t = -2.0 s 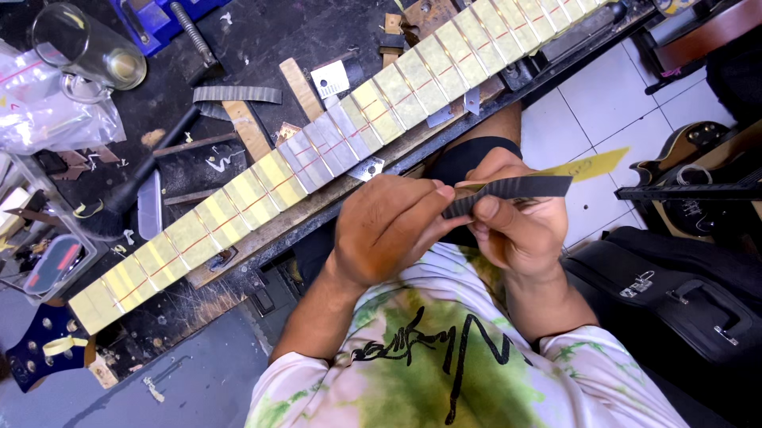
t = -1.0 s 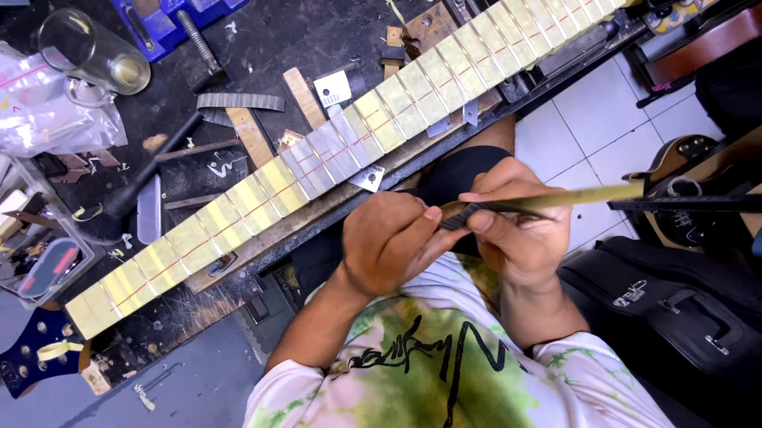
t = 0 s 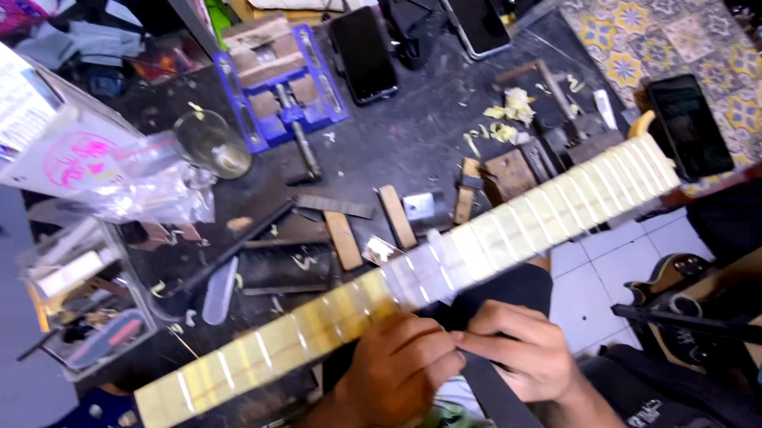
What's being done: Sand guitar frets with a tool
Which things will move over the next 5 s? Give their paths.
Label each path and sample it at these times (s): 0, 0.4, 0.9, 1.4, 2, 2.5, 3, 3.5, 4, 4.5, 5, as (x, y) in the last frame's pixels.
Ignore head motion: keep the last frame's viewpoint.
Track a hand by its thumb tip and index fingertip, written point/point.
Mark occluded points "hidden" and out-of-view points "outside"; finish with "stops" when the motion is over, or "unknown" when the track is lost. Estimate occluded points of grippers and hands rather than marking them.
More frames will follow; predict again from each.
folded gray and yellow sandpaper tool: (492, 389) (450, 358) (514, 392) (536, 415) (584, 376) (585, 368) (581, 362) (567, 350) (560, 336) (559, 341) (526, 375)
left hand: (451, 369)/(466, 356) (413, 312)/(426, 317) (492, 361)/(493, 350) (508, 385)/(503, 372) (526, 414)/(517, 377) (521, 381)/(524, 371) (518, 383)/(520, 364) (506, 376)/(508, 353) (497, 357)/(499, 338) (503, 353)/(503, 324) (499, 341)/(500, 326)
right hand: (468, 361)/(456, 338) (443, 333)/(424, 308) (496, 348)/(481, 328) (504, 372)/(497, 356) (504, 368)/(511, 346) (525, 374)/(519, 353) (532, 373)/(525, 360) (523, 364)/(520, 365) (517, 353)/(513, 346) (508, 346)/(507, 333) (494, 344)/(489, 333)

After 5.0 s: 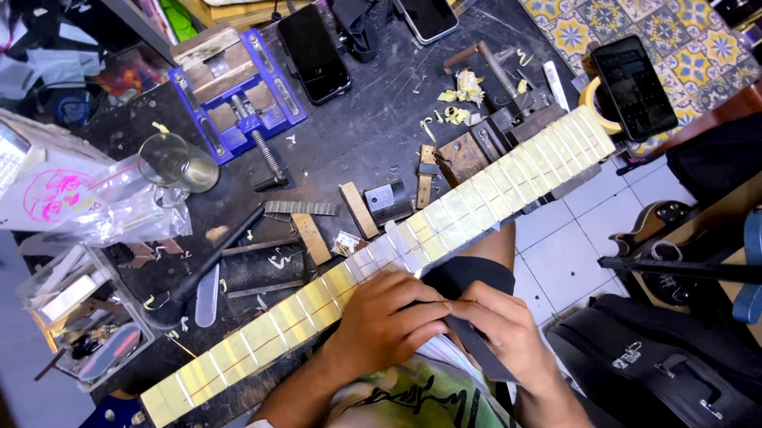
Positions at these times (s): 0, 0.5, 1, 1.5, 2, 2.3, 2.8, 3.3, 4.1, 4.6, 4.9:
folded gray and yellow sandpaper tool: (476, 345) (466, 343) (465, 320) (463, 329) (462, 348) (457, 342) (454, 342) (465, 366) (522, 284) (511, 270) (518, 276)
left hand: (449, 319)/(450, 306) (439, 308)/(442, 308) (429, 306)/(445, 303) (437, 302)/(438, 301) (448, 333)/(434, 324) (450, 341)/(434, 335) (443, 325)/(438, 326) (427, 320)/(439, 322) (423, 280)/(400, 243) (411, 267)/(406, 243) (391, 263)/(415, 241)
right hand: (450, 321)/(447, 311) (448, 315)/(442, 301) (444, 314)/(438, 296) (441, 319)/(434, 298) (440, 328)/(437, 326) (435, 329)/(439, 329) (442, 333)/(439, 318) (433, 340)/(438, 327) (474, 256)/(490, 250) (471, 250)/(487, 244) (474, 253)/(486, 247)

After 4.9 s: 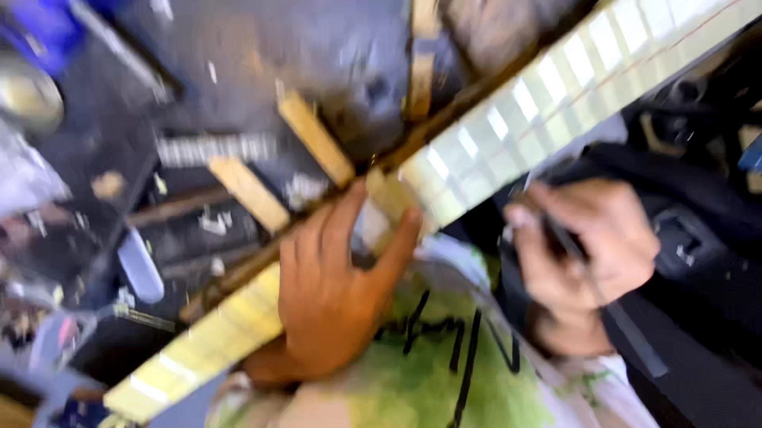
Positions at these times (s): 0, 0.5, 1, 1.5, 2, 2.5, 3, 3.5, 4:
folded gray and yellow sandpaper tool: (571, 252) (571, 253) (564, 248) (529, 193) (544, 237) (493, 163) (528, 214) (547, 244) (519, 208)
left hand: (378, 236)/(413, 210) (373, 231)/(411, 213) (403, 226)/(400, 212) (395, 224)/(415, 212) (396, 225)/(416, 212) (401, 229)/(419, 214) (401, 227)/(420, 213) (397, 223)/(417, 210) (398, 230)/(419, 214)
right hand: (503, 207)/(522, 197) (503, 208)/(528, 195) (497, 204)/(518, 191) (471, 142)/(477, 150) (490, 189)/(505, 182) (453, 120)/(468, 106) (474, 152)/(478, 171) (501, 190)/(512, 173) (478, 147)/(482, 143)

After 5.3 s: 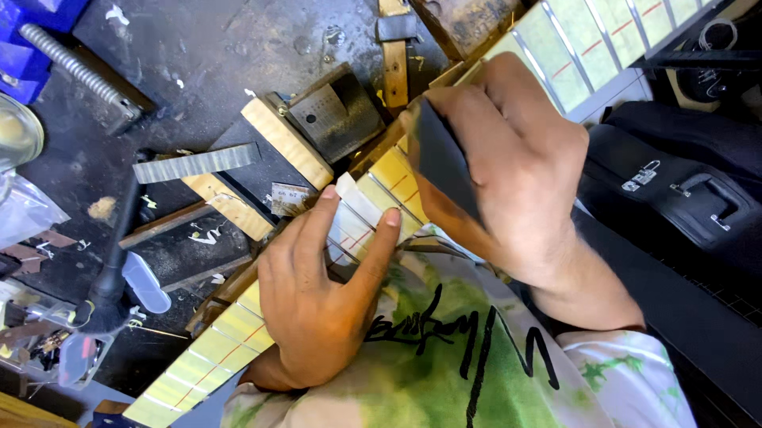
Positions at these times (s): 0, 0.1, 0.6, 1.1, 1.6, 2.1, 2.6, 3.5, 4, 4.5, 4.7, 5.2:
folded gray and yellow sandpaper tool: (445, 160) (491, 212) (444, 158) (519, 239) (524, 245) (449, 166) (499, 250) (501, 376) (517, 393) (485, 381) (478, 369) (441, 401)
left hand: (373, 233)/(395, 215) (368, 231)/(393, 214) (372, 231)/(393, 215) (371, 226)/(393, 212) (370, 233)/(393, 214) (363, 239)/(394, 217) (374, 230)/(395, 211) (456, 409)/(444, 352) (451, 426)/(448, 374) (430, 403)/(434, 365) (423, 400)/(428, 360) (386, 409)/(382, 355)
right hand: (420, 118)/(431, 115) (446, 139)/(448, 137) (423, 121)/(434, 114) (463, 158)/(477, 166) (468, 184)/(474, 214) (420, 130)/(433, 114) (468, 228)/(470, 225) (460, 395)/(453, 368) outside/(457, 413) (451, 404)/(443, 374) (450, 390)/(440, 377) outside

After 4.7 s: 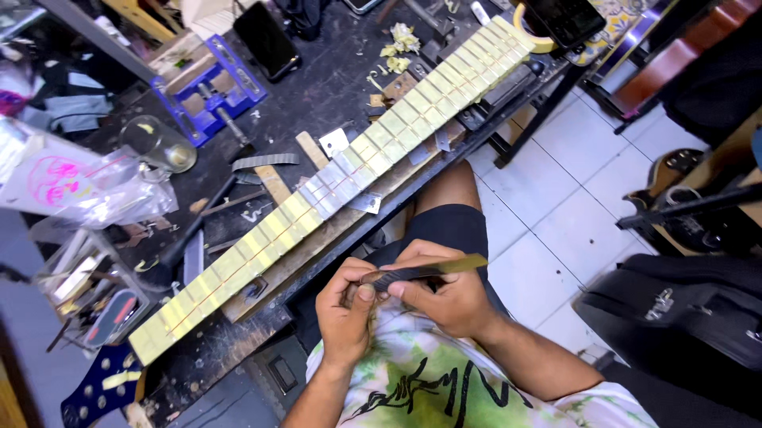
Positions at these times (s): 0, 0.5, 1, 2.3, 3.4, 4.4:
folded gray and yellow sandpaper tool: (417, 271) (389, 310) (384, 315) (420, 247) (416, 247) (424, 254)
left hand: (370, 283)/(383, 281) (343, 316)/(350, 295) (357, 326)/(364, 316) (398, 252)/(398, 255) (390, 249)/(394, 248) (393, 259)/(396, 256)
right hand: (392, 280)/(387, 276) (354, 320)/(351, 313) (357, 330)/(357, 319) (405, 256)/(412, 258) (402, 255)/(406, 262) (416, 258)/(410, 248)

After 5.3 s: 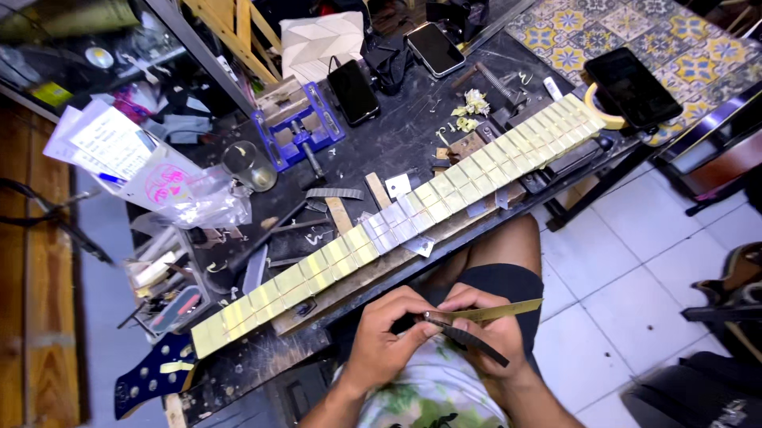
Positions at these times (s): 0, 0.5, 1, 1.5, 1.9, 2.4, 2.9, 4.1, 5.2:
folded gray and yellow sandpaper tool: (472, 327) (481, 308) (534, 283) (525, 292) (504, 312) (484, 290) (476, 275) (460, 286) (455, 289)
left hand: (434, 323)/(437, 314) (450, 302)/(439, 301) (496, 276)/(486, 272) (484, 283)/(481, 279) (474, 305)/(465, 292) (451, 273)/(455, 267) (439, 258)/(439, 236) (447, 264)/(448, 260) (443, 265)/(445, 265)
right hand: (461, 320)/(445, 311) (484, 327)/(472, 308) (512, 278)/(516, 285) (513, 293)/(516, 300) (479, 328)/(491, 317) (483, 288)/(484, 288) (455, 276)/(459, 267) (453, 263)/(451, 250) (448, 262)/(449, 253)

